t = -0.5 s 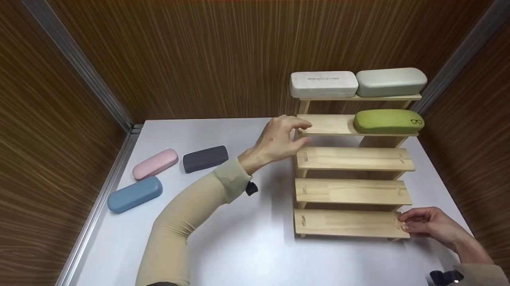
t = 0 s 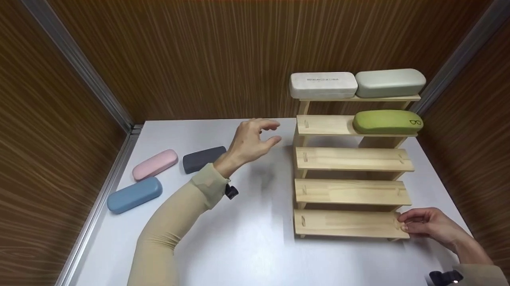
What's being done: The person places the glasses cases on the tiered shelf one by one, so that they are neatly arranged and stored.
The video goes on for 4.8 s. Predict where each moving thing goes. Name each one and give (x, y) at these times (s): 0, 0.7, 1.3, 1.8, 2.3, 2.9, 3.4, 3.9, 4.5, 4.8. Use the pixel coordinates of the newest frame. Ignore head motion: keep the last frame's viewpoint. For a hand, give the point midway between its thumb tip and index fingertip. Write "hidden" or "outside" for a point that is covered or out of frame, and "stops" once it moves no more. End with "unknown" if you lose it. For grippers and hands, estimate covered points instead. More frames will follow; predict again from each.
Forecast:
left hand: (284, 129) (250, 133) (230, 140) (214, 148) (210, 153) (206, 158) stops

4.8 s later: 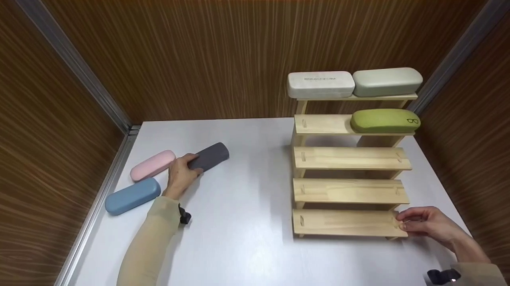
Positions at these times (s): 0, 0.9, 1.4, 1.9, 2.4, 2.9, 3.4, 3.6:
dark gray glasses case: (207, 158) (212, 152) (215, 149) (221, 145) (230, 138) (237, 132) (251, 130) hidden
left hand: (204, 160) (208, 154) (212, 152) (218, 148) (225, 141) (232, 135) (245, 132) unknown

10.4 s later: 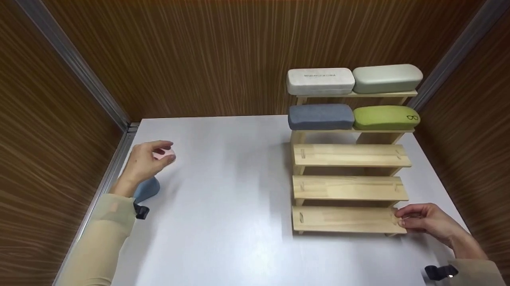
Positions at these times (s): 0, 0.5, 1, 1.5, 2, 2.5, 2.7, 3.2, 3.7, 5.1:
blue glasses case: (135, 195) (135, 195) (135, 195) (133, 193) (133, 192) (133, 192) (133, 192) (137, 190) (149, 181) (190, 167)
left hand: (178, 149) (154, 170) (141, 187) (137, 193) (136, 195) (135, 196) (135, 196) (139, 192) (151, 183) (191, 168)

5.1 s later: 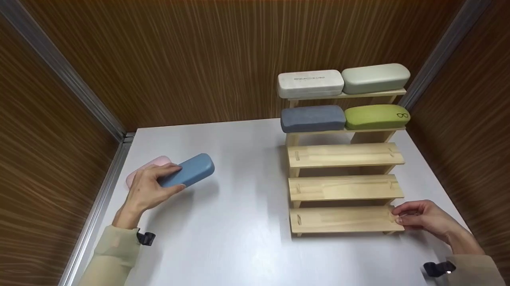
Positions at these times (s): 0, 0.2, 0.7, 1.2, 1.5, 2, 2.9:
blue glasses case: (184, 174) (191, 171) (212, 164) (235, 160) (249, 158) (268, 154) hidden
left hand: (187, 175) (194, 173) (215, 166) (239, 162) (252, 160) (270, 156) unknown

